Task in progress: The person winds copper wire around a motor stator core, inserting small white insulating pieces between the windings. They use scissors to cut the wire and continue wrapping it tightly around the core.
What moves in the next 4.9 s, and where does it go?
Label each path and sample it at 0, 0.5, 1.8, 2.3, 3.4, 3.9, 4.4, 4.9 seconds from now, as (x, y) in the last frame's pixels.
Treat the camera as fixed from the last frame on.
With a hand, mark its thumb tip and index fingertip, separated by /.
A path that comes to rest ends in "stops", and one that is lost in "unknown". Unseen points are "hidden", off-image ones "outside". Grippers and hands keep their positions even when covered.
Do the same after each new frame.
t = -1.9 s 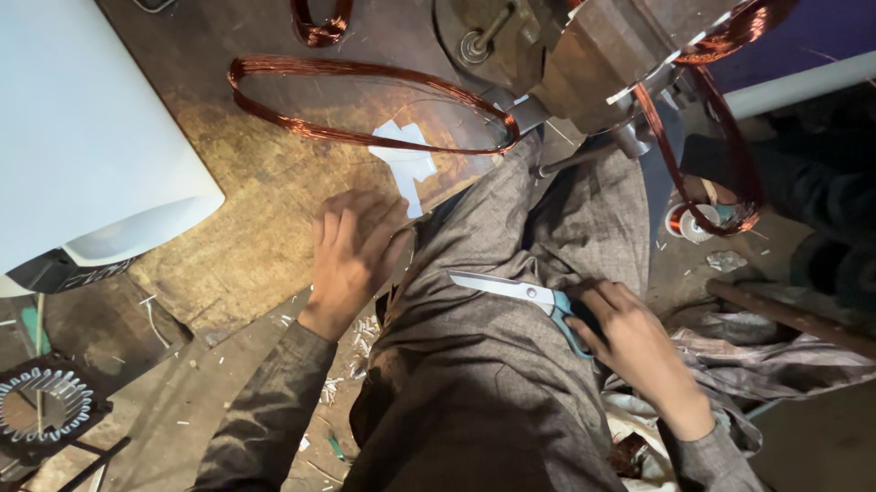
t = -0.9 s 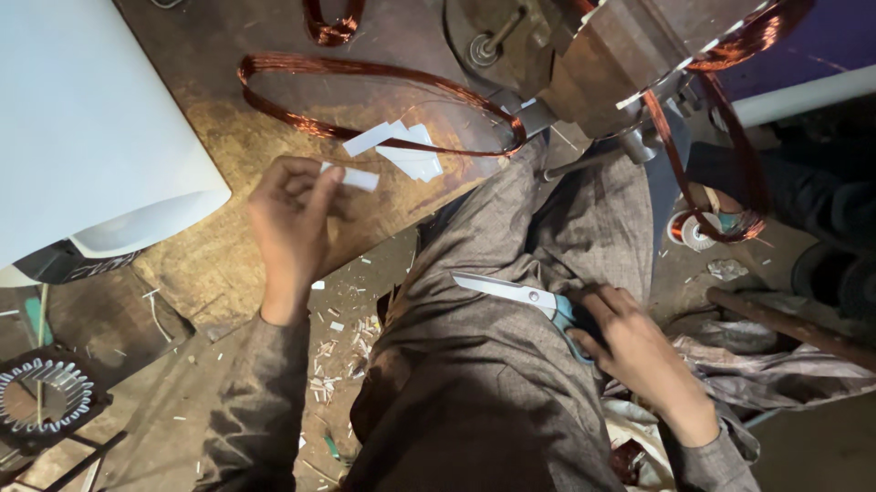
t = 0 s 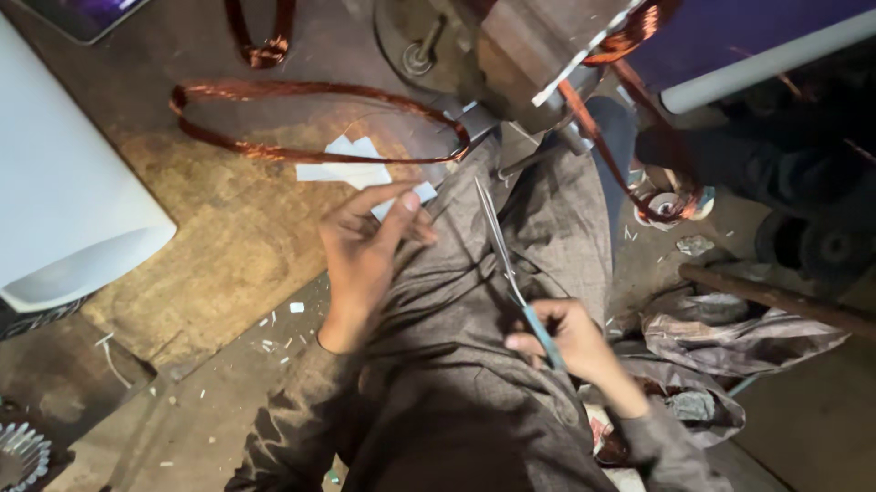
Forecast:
blue-handled scissors: (515, 290) (503, 271) (504, 299) stops
small white insulating strip: (408, 200) (437, 214) (521, 243) (539, 264) hidden hidden hidden hidden
copper wire coil: (632, 148) (632, 148) (632, 148) (632, 148) (632, 148) (632, 148) (632, 148) (609, 187)
left hand: (412, 198)/(420, 185) (444, 210)/(454, 203) (532, 250)/(529, 245) (525, 274)/(527, 261) (561, 126)/outside (564, 120)/outside (528, 106)/outside outside
right hand: (510, 342)/(518, 328) (498, 321)/(533, 315) (533, 253)/(545, 233) (533, 268)/(539, 253) (612, 71)/(637, 70) (624, 38)/(640, 44) (612, 93)/(652, 92) (579, 326)/(595, 307)

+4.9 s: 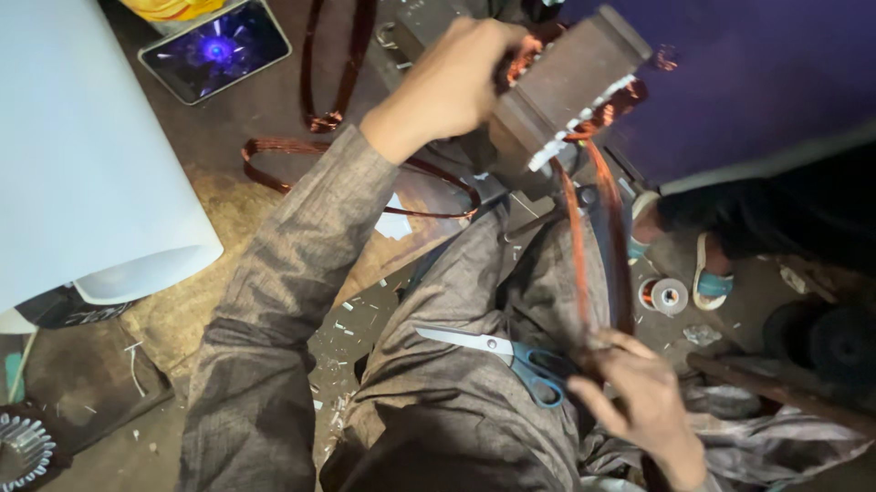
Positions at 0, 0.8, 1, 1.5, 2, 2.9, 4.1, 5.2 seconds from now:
copper wire coil: (597, 253) (577, 251) (580, 239) (589, 194) (582, 227) (579, 211) (582, 218) (585, 171)
left hand: (494, 86)/(519, 45) (461, 83)/(519, 21) (464, 78)/(502, 47) (495, 76)/(532, 22) (492, 77)/(516, 38) (490, 70)/(523, 27) (524, 87)/(518, 63) (551, 237)/(537, 221)
right hand: (570, 378)/(585, 361) (557, 367)/(557, 362) (555, 341)/(556, 322) (600, 187)/(582, 186) (562, 305)/(555, 304) (554, 281)/(544, 276) (593, 310)/(570, 294) (643, 182)/(639, 172)

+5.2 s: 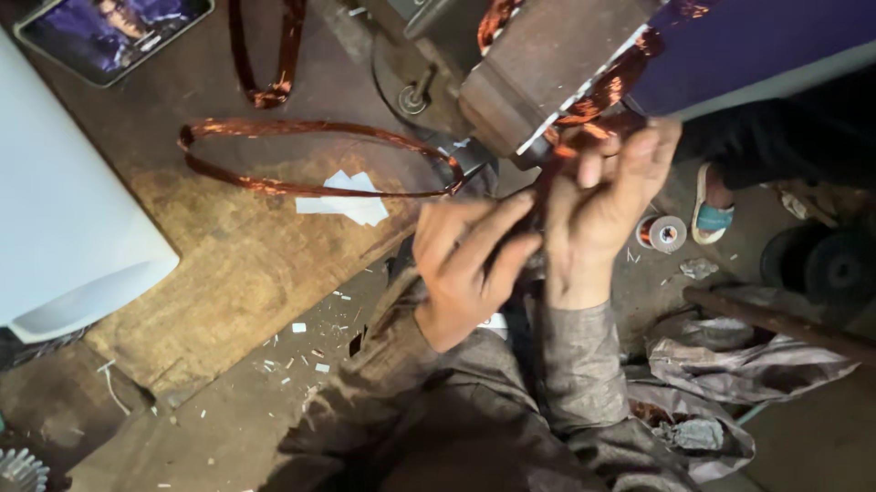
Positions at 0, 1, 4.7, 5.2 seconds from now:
copper wire coil: (582, 150) (530, 194) (540, 221) (549, 203)
left hand: (543, 222)/(526, 203) (457, 29)/(432, 20) unknown
right hand: (649, 143)/(643, 128) (568, 128)/(626, 109) (595, 131)/(621, 133) (576, 153)/(596, 148)

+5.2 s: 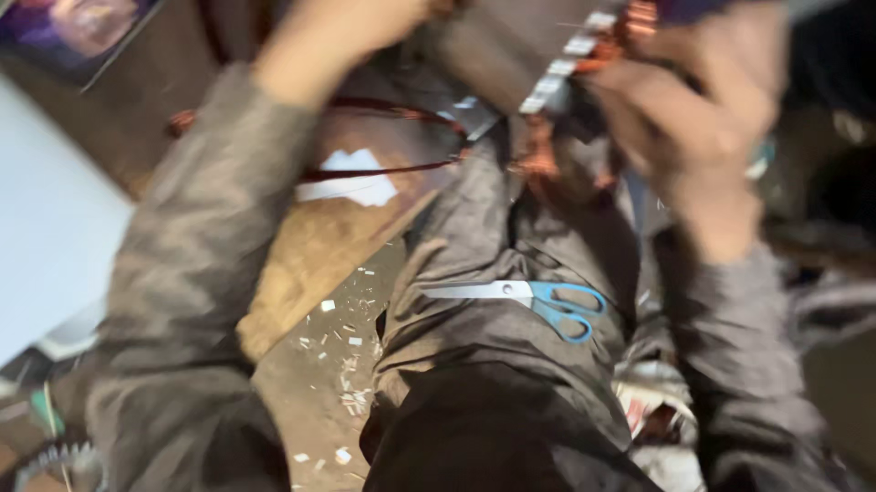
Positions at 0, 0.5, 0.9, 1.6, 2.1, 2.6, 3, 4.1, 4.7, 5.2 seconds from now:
copper wire coil: (568, 157) (570, 136) (652, 63) (663, 104) (602, 84) (579, 103) (574, 103) (584, 125) (585, 121) (602, 93)
right hand: (596, 96)/(620, 87) (598, 145)/(637, 113) (638, 37)/(636, 15) (699, 120)/(684, 94) (571, 107)/(597, 82) (543, 99)/(561, 91) (533, 119)/(547, 106) (550, 103)/(562, 111) (555, 110)/(570, 106) (541, 123)/(552, 99)

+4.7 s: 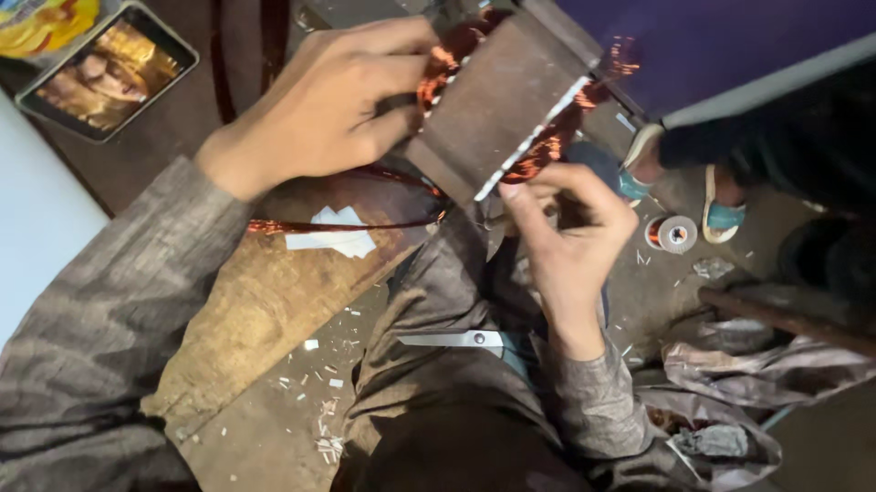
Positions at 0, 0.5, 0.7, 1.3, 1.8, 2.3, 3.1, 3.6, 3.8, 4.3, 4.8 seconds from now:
copper wire coil: (537, 202) (548, 182) (552, 186) (541, 210) (555, 196) (559, 178) (555, 205) (569, 200) (571, 196) (528, 243) (605, 213)
left hand: (405, 117)/(424, 90) (429, 99)/(444, 47) (442, 83)/(448, 48) (447, 83)/(454, 51) (429, 105)/(432, 77) (485, 183)/(437, 97) (489, 162)/(432, 109) (511, 154)/(421, 88) (519, 148)/(444, 83) (521, 151)/(453, 86) (652, 302)/(648, 220)
right hand: (513, 189)/(526, 187) (499, 202)/(507, 184) (510, 231)/(519, 209) (529, 169)/(541, 143) (544, 155)/(565, 121) (576, 226)/(572, 214) (597, 289)/(628, 227) (618, 270)/(639, 206) (622, 255)/(600, 212) (534, 294)/(553, 268) (628, 229)/(609, 198)

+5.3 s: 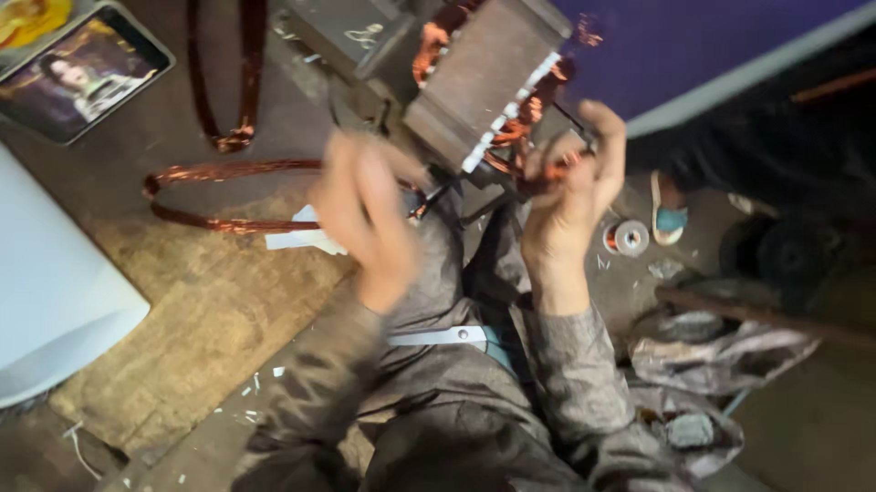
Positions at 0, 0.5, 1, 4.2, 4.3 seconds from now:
copper wire coil: (550, 153) (543, 125) (550, 124) (536, 126) (541, 120)
left hand: (370, 147)/(398, 158) (444, 84)/(448, 66) (468, 59)/(444, 35) unknown
right hand: (577, 169)/(584, 113) (515, 116)/(572, 69) (529, 129)/(549, 121) (549, 111)/(562, 115) (551, 137)/(569, 141)

